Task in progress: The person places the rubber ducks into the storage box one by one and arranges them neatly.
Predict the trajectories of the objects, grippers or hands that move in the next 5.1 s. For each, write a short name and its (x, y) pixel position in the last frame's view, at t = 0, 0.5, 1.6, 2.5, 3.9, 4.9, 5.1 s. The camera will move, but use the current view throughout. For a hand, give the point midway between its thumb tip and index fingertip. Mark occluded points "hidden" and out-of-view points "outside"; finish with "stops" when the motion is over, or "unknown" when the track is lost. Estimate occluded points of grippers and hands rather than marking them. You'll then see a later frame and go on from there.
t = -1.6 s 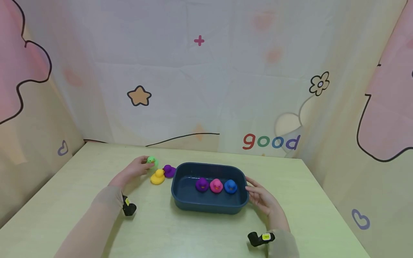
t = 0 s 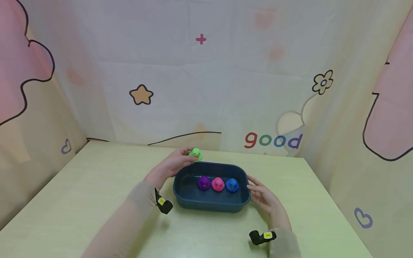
green rubber duck: (196, 154) (220, 172) (237, 197) (236, 201) stops
left hand: (200, 152) (223, 169) (238, 193) (236, 194) (168, 155) (170, 168) (169, 169)

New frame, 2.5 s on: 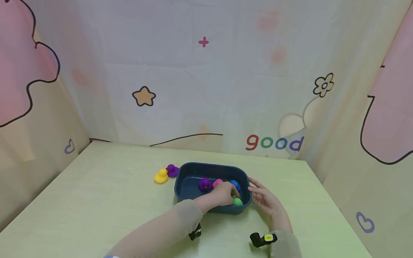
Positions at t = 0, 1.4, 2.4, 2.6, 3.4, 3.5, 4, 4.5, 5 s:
left hand: (237, 196) (169, 155) (171, 169) (170, 170) (169, 165) (168, 165) (165, 171) (165, 173) (164, 175)

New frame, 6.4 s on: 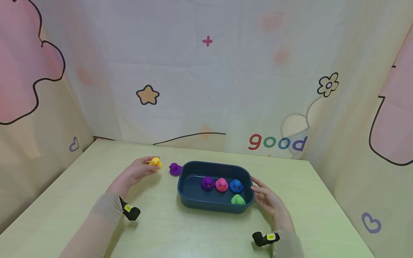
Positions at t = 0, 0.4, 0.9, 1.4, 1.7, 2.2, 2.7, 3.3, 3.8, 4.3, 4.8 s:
yellow rubber duck: (156, 163) (163, 162) (183, 160) (205, 172) (215, 180) (220, 187) (224, 196) (223, 198) stops
left hand: (164, 161) (170, 159) (190, 158) (210, 168) (219, 175) (224, 184) (227, 192) (224, 192) (222, 191) (207, 170) (186, 154)

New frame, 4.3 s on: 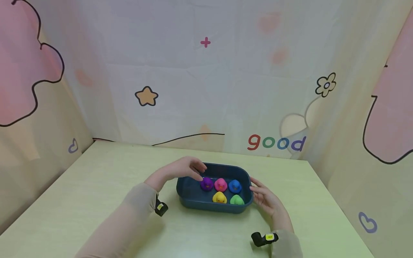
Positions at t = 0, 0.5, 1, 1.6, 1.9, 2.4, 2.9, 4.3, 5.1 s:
purple rubber duck: (174, 171) (174, 171) (174, 171) (174, 171) (174, 170) (165, 167) (167, 170) (167, 172) (165, 166)
left hand: (206, 170) (185, 155) (180, 160) (180, 164) (179, 164) (172, 162) (173, 167) (173, 169) (173, 163)

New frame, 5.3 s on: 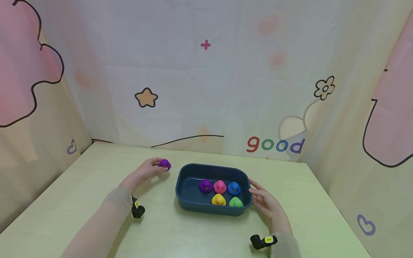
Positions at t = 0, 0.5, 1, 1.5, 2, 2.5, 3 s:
purple rubber duck: (165, 165) (163, 163) (169, 160) (185, 162) (199, 177) (202, 189) (205, 196)
left hand: (172, 163) (170, 160) (176, 158) (191, 159) (204, 175) (208, 187) (208, 192)

